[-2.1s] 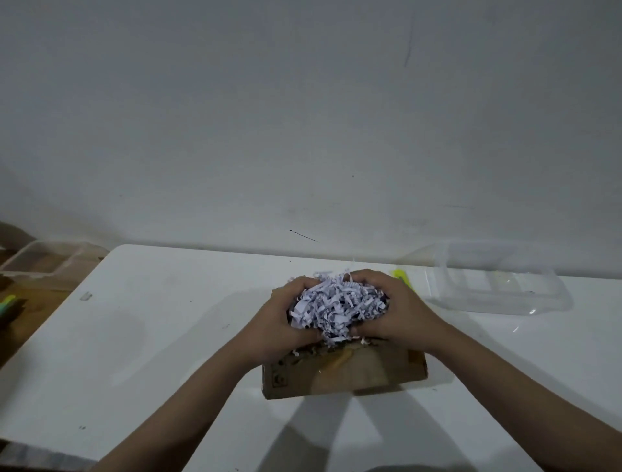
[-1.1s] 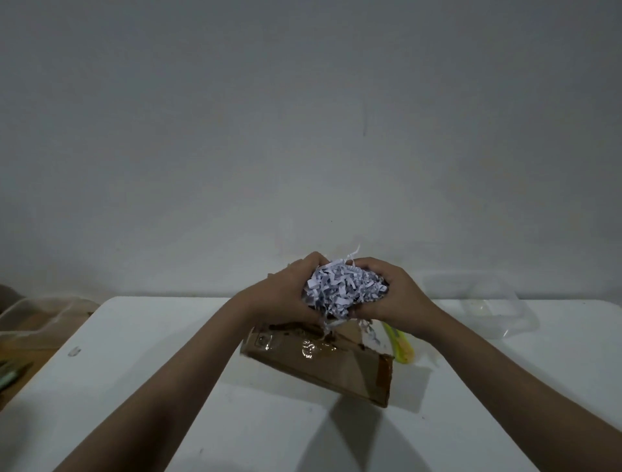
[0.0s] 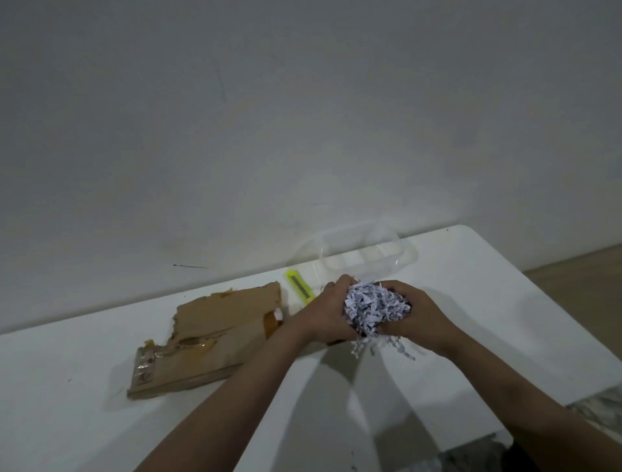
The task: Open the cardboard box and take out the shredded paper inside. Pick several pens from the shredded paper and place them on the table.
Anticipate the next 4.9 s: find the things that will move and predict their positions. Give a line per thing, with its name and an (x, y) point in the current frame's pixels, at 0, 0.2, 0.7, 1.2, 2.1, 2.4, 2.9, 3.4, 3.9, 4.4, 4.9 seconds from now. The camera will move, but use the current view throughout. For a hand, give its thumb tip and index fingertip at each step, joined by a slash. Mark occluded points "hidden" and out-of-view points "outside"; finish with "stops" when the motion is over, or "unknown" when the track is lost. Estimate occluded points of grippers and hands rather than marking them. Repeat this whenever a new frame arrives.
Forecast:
brown cardboard box: (209, 343) (209, 343) (209, 343) (209, 343) (209, 343) (209, 343) (200, 348) (203, 367) (185, 377) (178, 381) (188, 382)
bunch of white shredded paper: (374, 308) (385, 318) (386, 330) (385, 337) (362, 339) stops
left hand: (365, 338)/(360, 290) (381, 348)/(370, 301) (371, 325)/(376, 291) (365, 313)/(365, 296) (351, 303)/(351, 290) (288, 296)/(295, 290) (163, 345)/(165, 338) (181, 427)/(169, 358) (159, 420)/(150, 354) (146, 413)/(144, 359) (148, 412)/(148, 359)
right hand: (377, 333)/(371, 293) (390, 344)/(384, 306) (394, 327)/(384, 298) (396, 306)/(394, 306) (381, 302)/(373, 296) (353, 305)/(346, 302) (237, 317)/(223, 306) (258, 372)/(249, 361) (222, 377)/(250, 350) (224, 363)/(226, 368) (258, 332)/(257, 330)

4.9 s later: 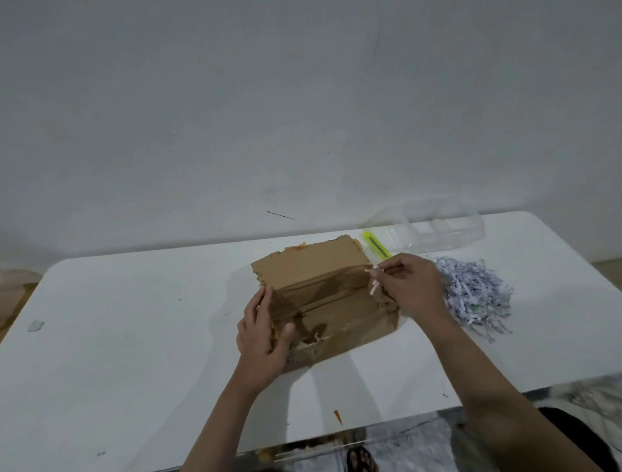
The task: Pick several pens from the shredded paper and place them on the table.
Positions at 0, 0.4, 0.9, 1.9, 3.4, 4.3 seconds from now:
brown cardboard box: (324, 304) (320, 306) (322, 319) (351, 337) (342, 313) (335, 288)
left hand: (293, 322)/(273, 284) (296, 328)/(267, 287) (325, 357)/(279, 310) (344, 338)/(340, 301) (330, 310)/(319, 282) (344, 307)/(299, 271)
right hand: (372, 273)/(377, 270) (443, 275)/(436, 264) (360, 324)/(362, 299) (403, 346)/(390, 324) (378, 291)/(375, 286) (437, 282)/(432, 276)

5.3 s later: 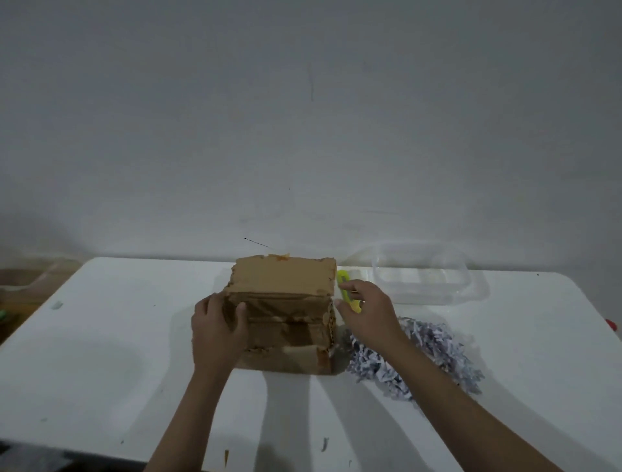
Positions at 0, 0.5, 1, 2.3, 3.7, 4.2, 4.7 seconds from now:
bunch of white shredded paper: (416, 355) (413, 355) (418, 355) (423, 352) (446, 371) stops
tan pen bundle in green wrap: hidden hidden hidden (440, 387) (550, 333) (540, 337) (545, 340)
left hand: (243, 306)/(228, 296) (400, 348)/(414, 331) (394, 361)/(398, 330) (380, 371)/(381, 340) (380, 372)/(381, 344) stops
right hand: (336, 299)/(339, 283) (430, 369)/(424, 348) (469, 367)/(453, 340) (454, 389)/(456, 379) (560, 348)/(565, 345) (540, 349)/(545, 345) (432, 334)/(444, 340)

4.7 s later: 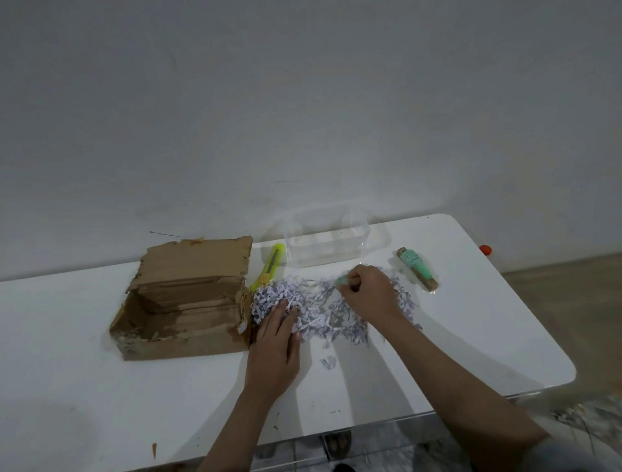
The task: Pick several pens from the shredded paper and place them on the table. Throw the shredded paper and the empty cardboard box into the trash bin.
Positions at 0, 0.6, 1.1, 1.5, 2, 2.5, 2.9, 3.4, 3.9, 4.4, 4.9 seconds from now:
bunch of white shredded paper: (326, 308) (326, 308) (326, 308) (326, 308) (326, 308) (336, 305) (331, 307) (338, 316) (340, 308) (407, 331) outside
black pen bundle in green wrap: (343, 282) (348, 277) (348, 288) (345, 273) (433, 256) (436, 262) stops
left hand: (297, 330)/(299, 306) (296, 329)/(297, 306) (295, 330)/(296, 316) (294, 330)/(296, 316) (295, 331)/(297, 316) (308, 336)/(302, 309) (304, 310)/(283, 289) (309, 311)/(288, 285) (327, 303)/(324, 286) (387, 308)/(398, 291) (595, 439)/(603, 437)
right hand: (341, 285)/(351, 288) (342, 278)/(358, 275) (349, 274)/(357, 257) (353, 280)/(363, 268) (439, 262)/(450, 257) (405, 282)/(408, 274) (347, 308)/(362, 276) (364, 279)/(371, 256) (349, 301)/(340, 289) (430, 315)/(419, 302) outside

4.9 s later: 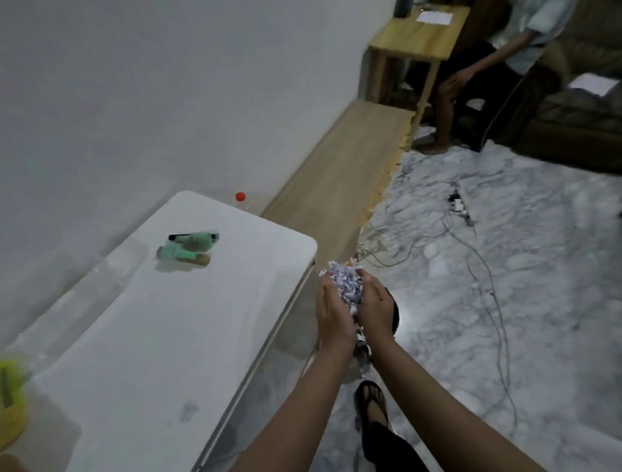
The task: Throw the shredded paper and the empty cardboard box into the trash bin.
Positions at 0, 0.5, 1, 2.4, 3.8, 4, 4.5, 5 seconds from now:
bunch of white shredded paper: (346, 290) (384, 296) (375, 299) hidden (358, 327) stops
left hand: (330, 277)/(337, 270) (378, 268)/(387, 277) (372, 269)/(373, 282) outside outside (179, 429)/(143, 438) (216, 366)/(184, 368) outside
right hand: (367, 277)/(353, 271) (400, 271)/(395, 268) (396, 273)/(390, 285) (121, 441)/(132, 367) (285, 283)/(283, 285) (288, 279)/(283, 278) (269, 283)/(262, 285) (156, 455)/(135, 454)

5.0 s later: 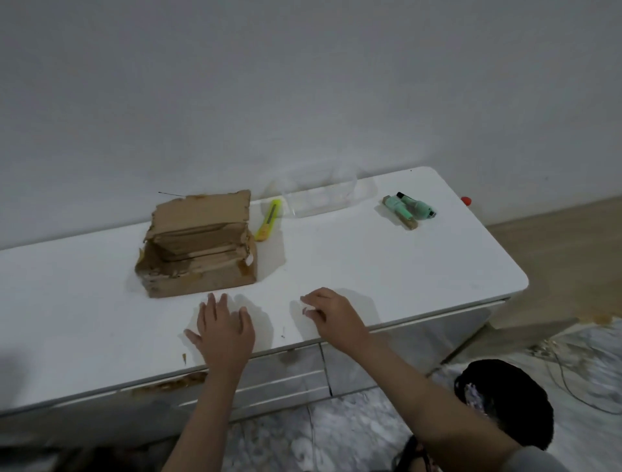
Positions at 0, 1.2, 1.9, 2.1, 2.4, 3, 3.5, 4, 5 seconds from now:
brown cardboard box: (198, 246) (198, 246) (198, 246) (198, 246) (198, 246) (198, 246) (198, 246) (216, 248) (288, 243)
left hand: (240, 310)/(223, 300) (247, 313)/(227, 304) (300, 325)/(279, 302) (355, 319)/(335, 296) (438, 281)/(419, 258) (459, 281)/(433, 262) (359, 237)/(355, 227) (158, 228)/(132, 229) (242, 239)/(237, 228)
right hand: (311, 309)/(303, 297) (301, 298)/(294, 296) (356, 333)/(351, 337) (416, 333)/(411, 333) (548, 360)/(547, 359) (587, 357)/(582, 355) (447, 232)/(444, 221) (225, 212)/(246, 203) (317, 230)/(338, 207)

